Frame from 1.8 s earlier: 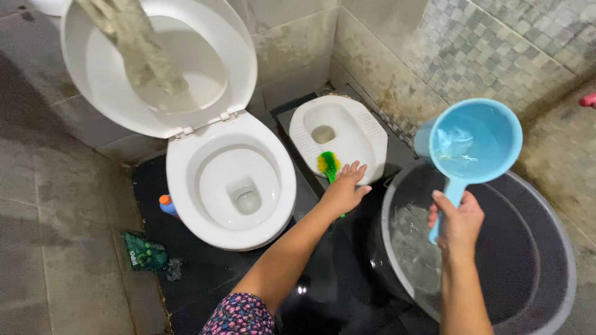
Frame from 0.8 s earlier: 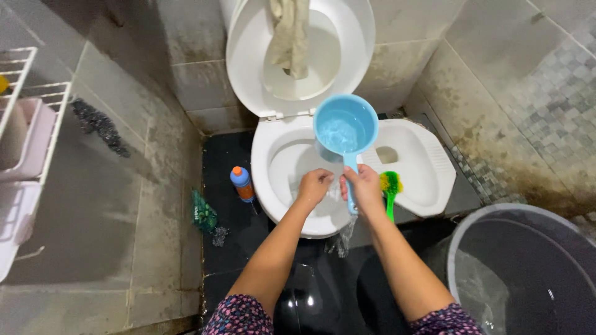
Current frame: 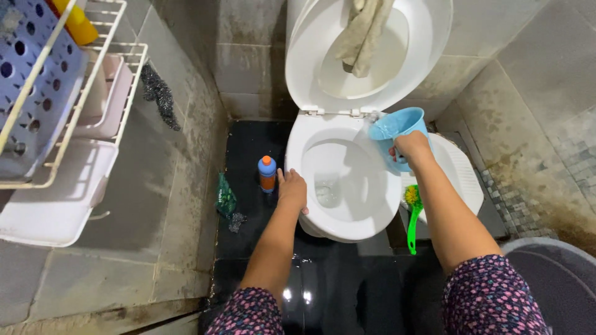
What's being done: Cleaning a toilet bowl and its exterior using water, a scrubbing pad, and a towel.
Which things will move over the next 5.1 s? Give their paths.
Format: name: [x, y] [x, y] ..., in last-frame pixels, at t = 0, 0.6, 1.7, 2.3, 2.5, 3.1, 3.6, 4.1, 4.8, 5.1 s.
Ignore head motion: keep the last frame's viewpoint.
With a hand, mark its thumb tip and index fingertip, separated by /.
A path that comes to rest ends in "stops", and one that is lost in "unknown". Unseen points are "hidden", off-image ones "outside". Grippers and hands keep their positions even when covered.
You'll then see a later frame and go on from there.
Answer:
light blue plastic water dipper: [399, 133] [410, 129] [359, 146] [385, 195] [423, 201] [506, 189] outside outside [547, 301] [562, 294]
left hand: [303, 213]/[295, 177] [302, 211]/[295, 182] [306, 214]/[297, 178] [323, 216]/[327, 208] [362, 223]/[357, 221] [404, 219]/[403, 215] [487, 235]/[489, 229] [536, 277]/[538, 266] [538, 294]/[543, 285] [529, 288]/[533, 279]
right hand: [397, 143]/[392, 144] [412, 143]/[406, 148] [366, 178]/[368, 178] [399, 233]/[401, 223] [432, 251]/[434, 242] [484, 263]/[486, 252] [543, 283]/[551, 281] [568, 326]/[580, 331] [505, 296]/[502, 301] [511, 291]/[517, 300]

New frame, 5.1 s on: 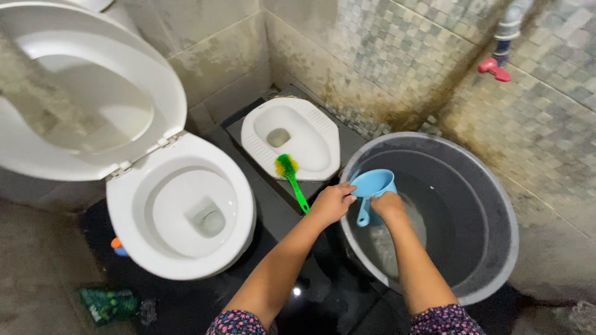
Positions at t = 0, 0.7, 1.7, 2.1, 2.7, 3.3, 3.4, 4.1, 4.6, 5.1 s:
light blue plastic water dipper: [372, 188] [382, 206] stops
dark steel wool scrubbing pad: outside outside outside outside outside outside outside outside [107, 212] [159, 172]
left hand: [354, 198]/[356, 187] [257, 201]/[259, 192] [20, 281]/[12, 269] outside outside outside outside outside [122, 226]/[102, 211] [149, 227]/[128, 217]
right hand: [371, 197]/[381, 199] [265, 197]/[268, 189] [22, 281]/[17, 272] outside outside outside outside outside [107, 215]/[107, 197] [162, 180]/[158, 167]

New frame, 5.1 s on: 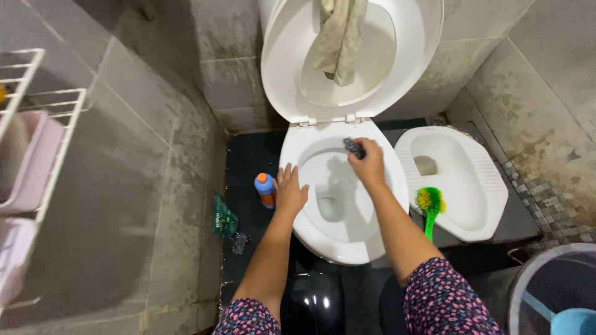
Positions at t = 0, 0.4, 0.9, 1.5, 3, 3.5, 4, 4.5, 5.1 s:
dark steel wool scrubbing pad: [354, 147] [375, 145] [362, 141] [362, 143] [374, 140] [325, 142] [339, 141] [325, 133] [326, 131]
left hand: [307, 187]/[296, 167] [299, 176]/[295, 154] [293, 179]/[295, 154] stops
right hand: [350, 155]/[355, 141] [370, 151]/[374, 140] [344, 139]/[346, 134] [344, 141]/[345, 135] [360, 140]/[363, 134] [316, 140]/[318, 135] [321, 137]/[326, 130] [320, 140]/[320, 130] [325, 140]/[320, 134]

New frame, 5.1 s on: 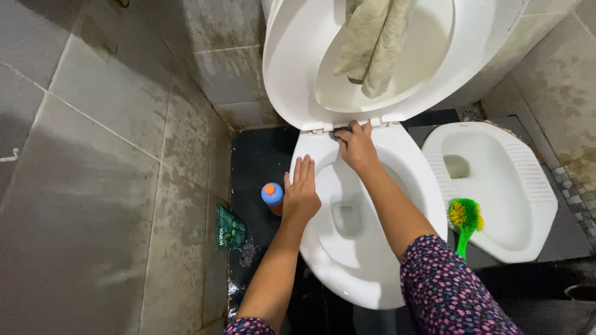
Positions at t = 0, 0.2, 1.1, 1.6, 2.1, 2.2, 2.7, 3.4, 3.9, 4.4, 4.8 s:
dark steel wool scrubbing pad: [343, 132] [346, 131] [326, 136] [322, 135] [330, 134] [328, 135] [325, 137] [297, 145] [307, 140] [379, 144] [398, 152]
left hand: [306, 193]/[310, 161] [307, 192]/[311, 160] [307, 190]/[309, 160] [307, 191]/[309, 159] [306, 190]/[309, 160] [307, 190]/[309, 160] [310, 188]/[301, 159] [311, 186]/[284, 159] [311, 183]/[286, 157] [312, 184]/[289, 158] [310, 187]/[292, 162]
right hand: [342, 142]/[336, 135] [341, 140]/[338, 132] [322, 143]/[320, 137] [316, 143]/[316, 139] [325, 144]/[324, 137] [321, 144]/[321, 139] [320, 147]/[318, 140] [296, 152]/[292, 147] [306, 150]/[301, 145] [381, 159]/[374, 154] [392, 162]/[392, 156]

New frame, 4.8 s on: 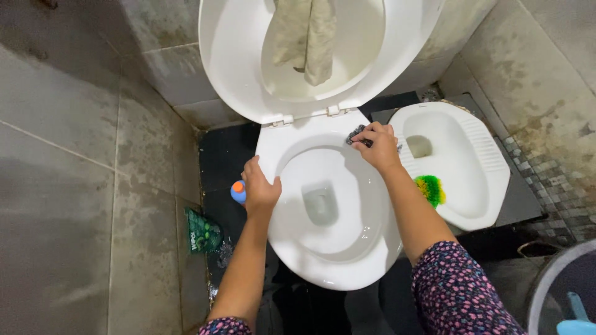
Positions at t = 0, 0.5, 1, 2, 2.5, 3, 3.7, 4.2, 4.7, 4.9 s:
dark steel wool scrubbing pad: [359, 137] [367, 112] [373, 139] [362, 121] [383, 163] [343, 134] [373, 140] [327, 128] [285, 187] [286, 199]
left hand: [277, 178]/[256, 156] [279, 178]/[259, 154] [277, 176]/[257, 153] [278, 176]/[259, 154] [277, 176]/[259, 154] [279, 178]/[259, 156] [280, 176]/[261, 154] [280, 175]/[260, 154] [267, 172]/[263, 153] [261, 165]/[260, 153]
right hand: [354, 146]/[354, 141] [356, 111]/[361, 107] [369, 145]/[371, 137] [360, 129]/[359, 120] [381, 174]/[376, 168] [344, 145]/[337, 145] [355, 159]/[349, 157] [325, 134]/[330, 126] [280, 182]/[280, 173] [276, 194]/[275, 185]

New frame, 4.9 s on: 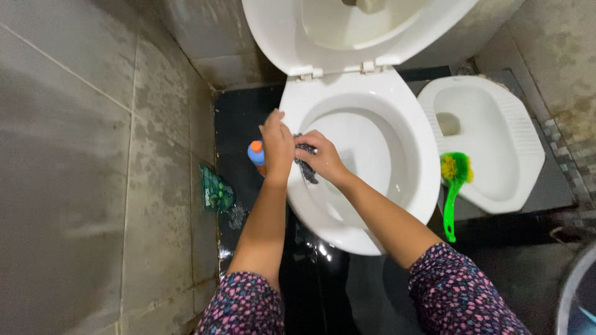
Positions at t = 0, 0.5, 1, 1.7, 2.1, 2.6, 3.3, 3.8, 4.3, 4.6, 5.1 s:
dark steel wool scrubbing pad: [305, 159] [300, 184] [277, 127] [280, 155] [301, 103] [301, 134] [298, 131] [296, 98] [393, 99] [408, 131] [416, 164]
left hand: [281, 123]/[281, 110] [273, 172]/[271, 165] [304, 173]/[266, 162] [312, 170]/[261, 164] [311, 173]/[260, 162] [312, 172]/[261, 162] [312, 169]/[260, 159] [310, 175]/[265, 155] [306, 179]/[279, 147] [305, 181]/[280, 146] [306, 174]/[290, 152]
right hand: [296, 153]/[295, 144] [302, 199]/[295, 190] [274, 130]/[272, 127] [280, 171]/[283, 174] [271, 121]/[276, 121] [277, 167]/[284, 167] [275, 163]/[282, 161] [297, 108]/[292, 102] [393, 106]/[389, 100] [407, 139]/[404, 133] [407, 171]/[410, 170]

